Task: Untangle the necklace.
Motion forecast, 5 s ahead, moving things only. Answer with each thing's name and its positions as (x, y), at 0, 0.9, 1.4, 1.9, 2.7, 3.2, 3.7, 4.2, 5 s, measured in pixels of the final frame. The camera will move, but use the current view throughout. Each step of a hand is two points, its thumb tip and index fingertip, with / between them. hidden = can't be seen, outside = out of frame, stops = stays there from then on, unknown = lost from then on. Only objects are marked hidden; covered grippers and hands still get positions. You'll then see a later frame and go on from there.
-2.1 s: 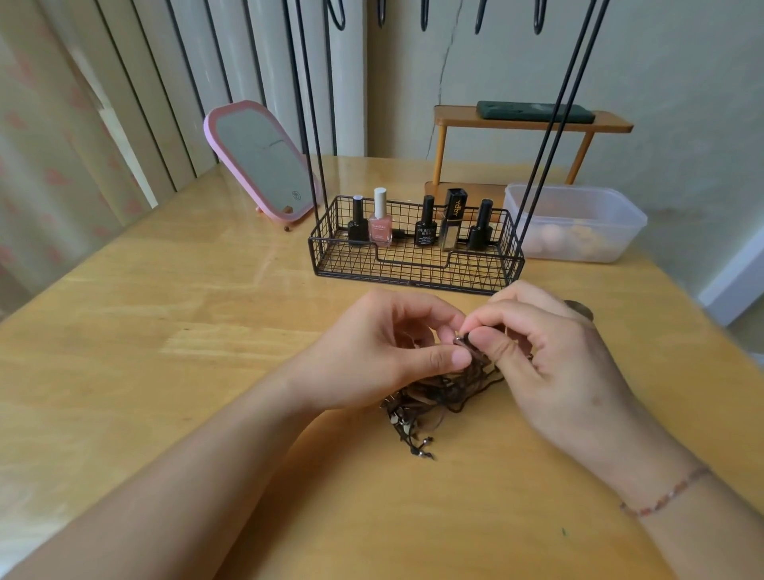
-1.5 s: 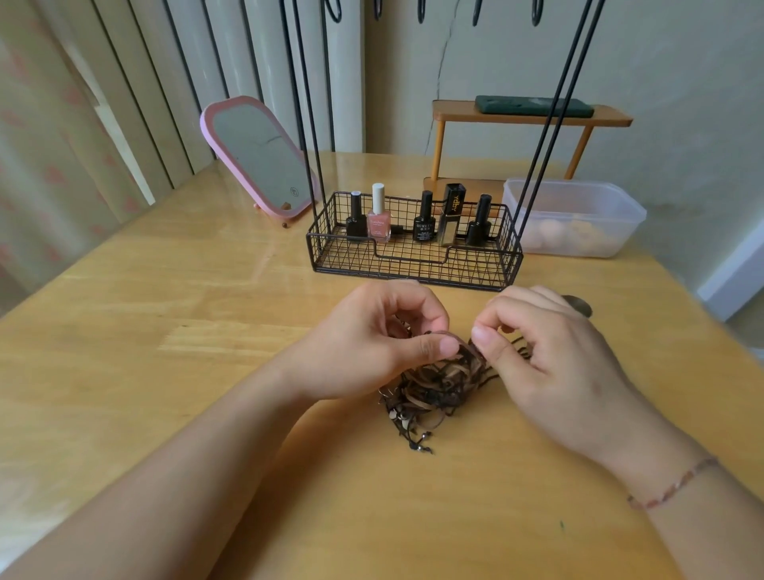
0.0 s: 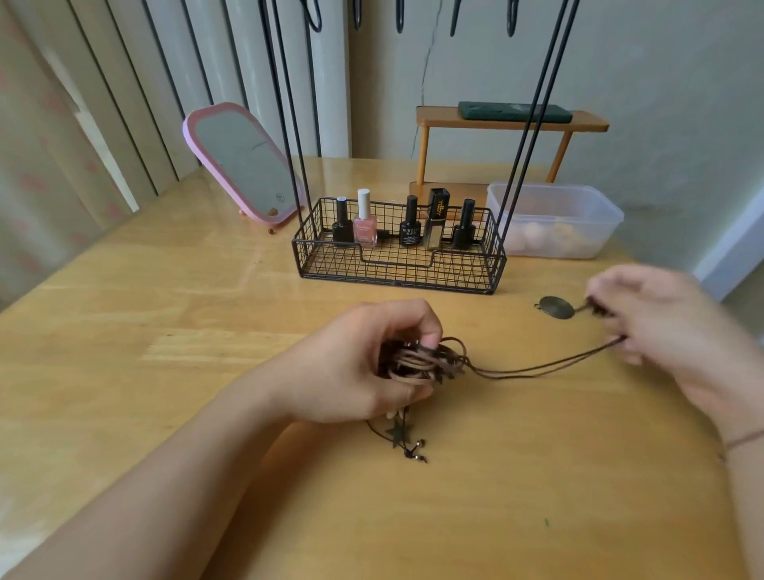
tangled bunch of cord necklaces: (418, 365) (414, 368) (408, 366) (448, 380) (445, 334) (440, 344) (438, 326) (442, 329) (432, 305)
left hand: (431, 387)/(428, 354) (391, 347)/(446, 307) (387, 348)/(439, 320) (387, 327)/(401, 322) (439, 350)/(426, 313) (422, 343)/(432, 283) (420, 338)/(437, 265) (416, 349)/(438, 271) (414, 332)/(427, 254)
right hand: (586, 277)/(583, 302) (469, 344)/(455, 343) (467, 372)/(460, 346) (464, 322)/(475, 357) (509, 290)/(496, 324) (476, 335)/(482, 363) (451, 367)/(462, 369) (451, 364)/(465, 383) (438, 405)/(455, 417)

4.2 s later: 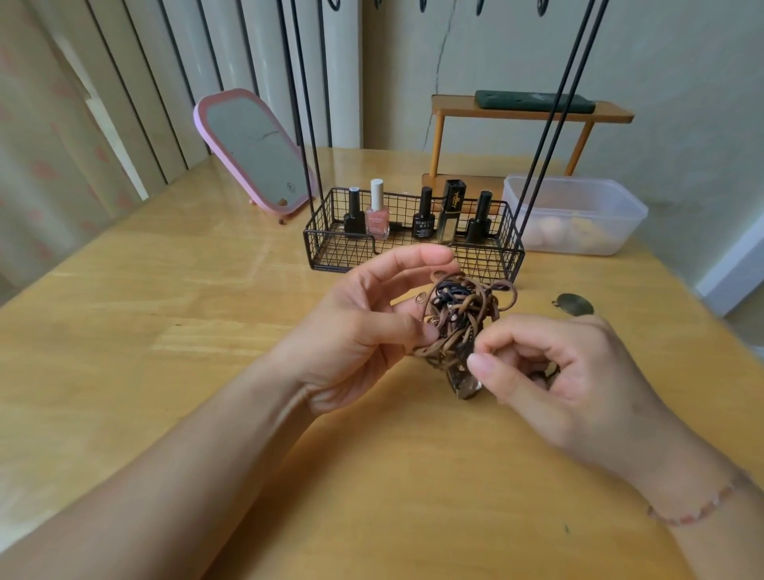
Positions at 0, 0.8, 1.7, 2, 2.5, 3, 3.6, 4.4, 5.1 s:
tangled bunch of cord necklaces: (461, 325) (451, 300) (475, 312) (470, 310) (472, 318) (483, 325) (476, 366) (470, 385) (467, 391)
left hand: (433, 346)/(458, 264) (431, 328)/(448, 247) (462, 347)/(476, 258) (444, 320)/(453, 248) (473, 329)/(472, 287) (487, 343)/(471, 321) (479, 326)/(475, 325) (472, 322)/(475, 332) (485, 337)/(471, 348)
right hand: (471, 362)/(484, 382) (456, 405)/(472, 418) (488, 337)/(490, 338) (493, 340)/(497, 357) (482, 336)/(483, 318) (518, 305)/(491, 312) (497, 317)/(496, 313) (503, 329)/(496, 342) (491, 321)/(485, 317)

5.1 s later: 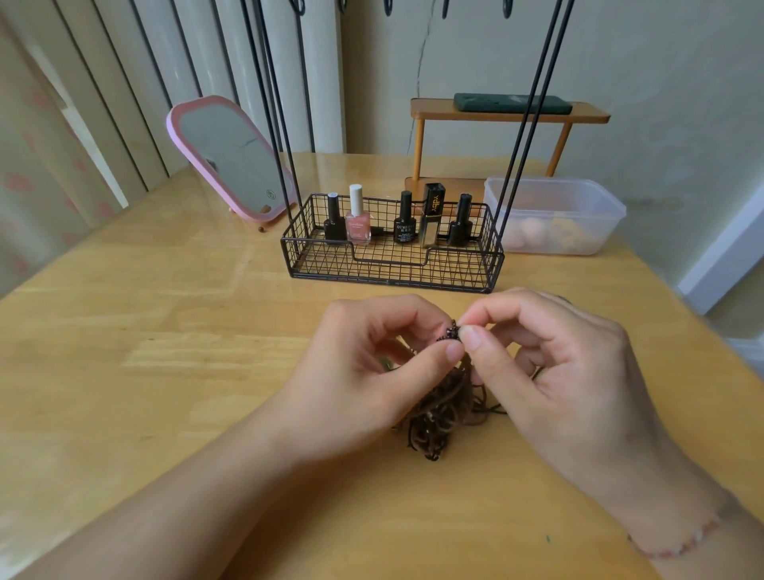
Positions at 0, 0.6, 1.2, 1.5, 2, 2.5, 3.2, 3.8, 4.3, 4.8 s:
tangled bunch of cord necklaces: (442, 401) (439, 415) (438, 423) (436, 423) (434, 400) (428, 401) (419, 390) (395, 353) (422, 374) (406, 363)
left hand: (459, 344)/(446, 356) (448, 360)/(438, 361) (464, 380)/(452, 375) (459, 378)/(448, 369) (441, 335)/(430, 345) (411, 313)/(402, 310) (359, 251)/(361, 249) (229, 257)/(235, 232) (451, 349)/(448, 321) (436, 357)/(424, 350)
right hand: (464, 328)/(457, 324) (463, 357)/(445, 343) (464, 371)/(447, 369) (462, 379)/(447, 380) (490, 340)/(480, 347) (478, 318)/(462, 313) (468, 337)/(441, 323) (488, 323)/(507, 336) (648, 288)/(578, 279) unknown

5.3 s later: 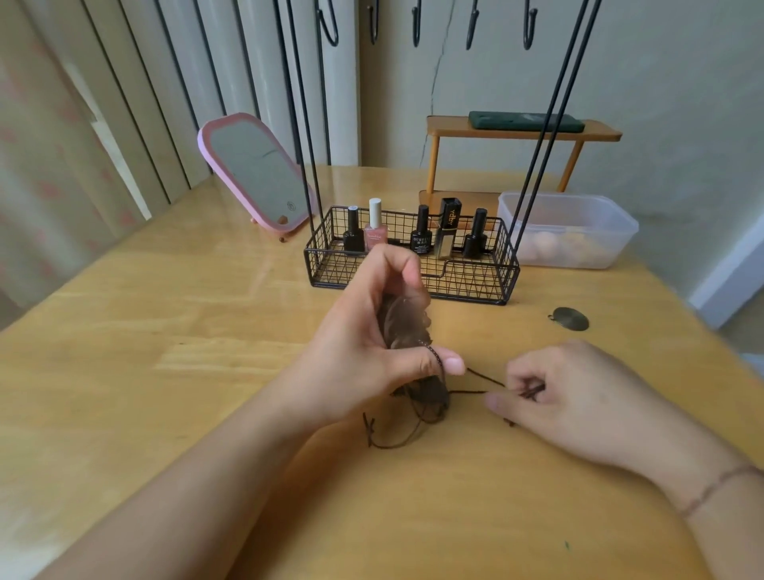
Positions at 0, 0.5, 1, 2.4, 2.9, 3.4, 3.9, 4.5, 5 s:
tangled bunch of cord necklaces: (415, 353) (422, 358) (414, 384) (374, 405) (378, 404) (392, 416) (387, 407) (394, 399) (403, 398)
left hand: (462, 362)/(422, 294) (489, 423)/(425, 279) (460, 419)/(457, 318) (355, 387)/(460, 320) (359, 381)/(455, 306) (380, 404)/(475, 293) (377, 374)/(446, 327) (395, 356)/(439, 322) (387, 367)/(443, 324)
right hand: (477, 400)/(521, 401) (484, 369)/(425, 364) (456, 355)/(447, 380) (719, 259)/(678, 292) (541, 304)/(544, 320) (482, 379)/(435, 373) (506, 311)/(489, 336) (444, 398)/(448, 405) (447, 395)/(443, 410)

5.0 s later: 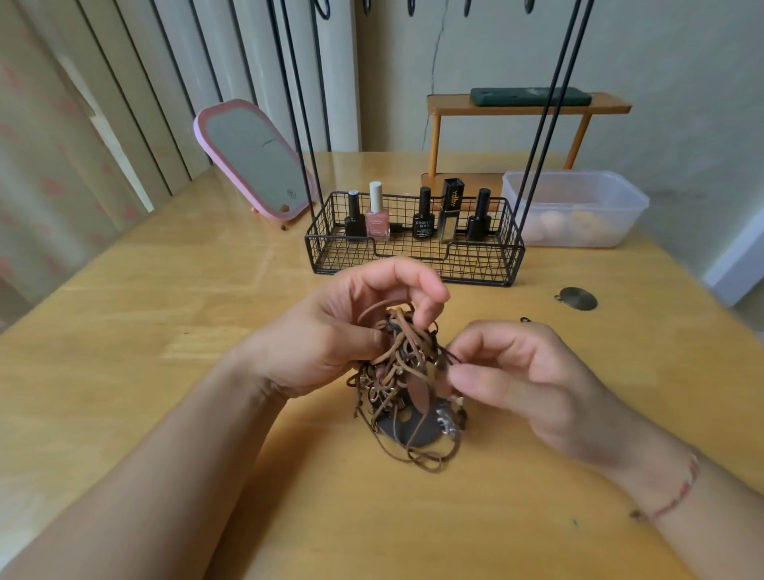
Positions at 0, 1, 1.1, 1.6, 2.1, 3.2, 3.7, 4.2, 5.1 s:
tangled bunch of cord necklaces: (406, 380) (394, 366) (395, 373) (392, 381) (387, 363) (384, 356) (395, 351) (405, 362) (414, 367)
left hand: (390, 350)/(445, 305) (390, 340)/(420, 306) (432, 333)/(430, 316) (427, 322)/(444, 326) (408, 293)/(436, 280) (408, 293)/(426, 281) (399, 315)/(429, 281) (425, 328)/(449, 279) (438, 322)/(440, 313)
right hand: (450, 376)/(446, 392) (596, 319)/(553, 313) (608, 308)/(566, 306) (557, 415)/(581, 415) (454, 466)/(498, 460) (606, 252)/(621, 311) (675, 268)/(689, 309) (499, 319)/(478, 336) (458, 327)/(454, 341)

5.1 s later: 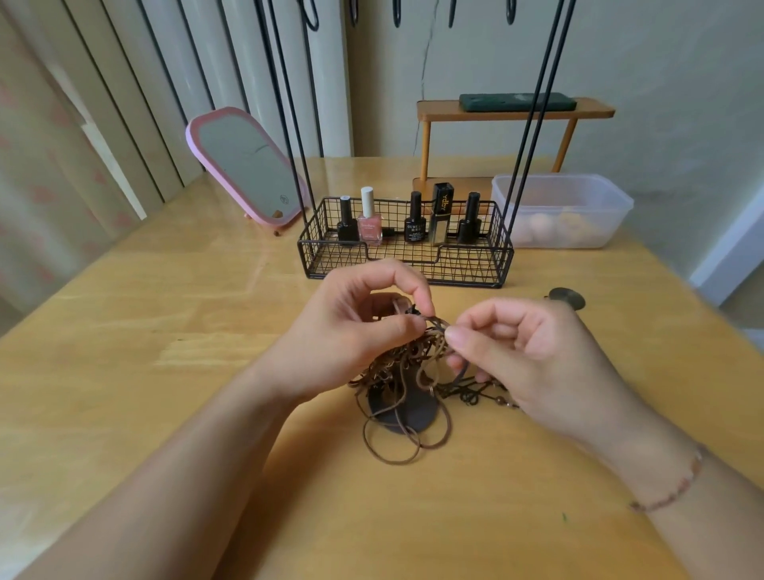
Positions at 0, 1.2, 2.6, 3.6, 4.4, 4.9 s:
tangled bunch of cord necklaces: (406, 368) (415, 376) (430, 364) (435, 376) (439, 376) (420, 380)
left hand: (429, 324)/(430, 315) (437, 299)/(439, 305) (467, 368)/(461, 343) (473, 344)/(477, 362) (430, 341)/(430, 341) (434, 322)/(440, 350)
right hand: (447, 328)/(445, 343) (440, 336)/(434, 328) (518, 264)/(524, 296) (518, 277)/(520, 300) (606, 244)/(632, 305) (495, 431)/(539, 460)

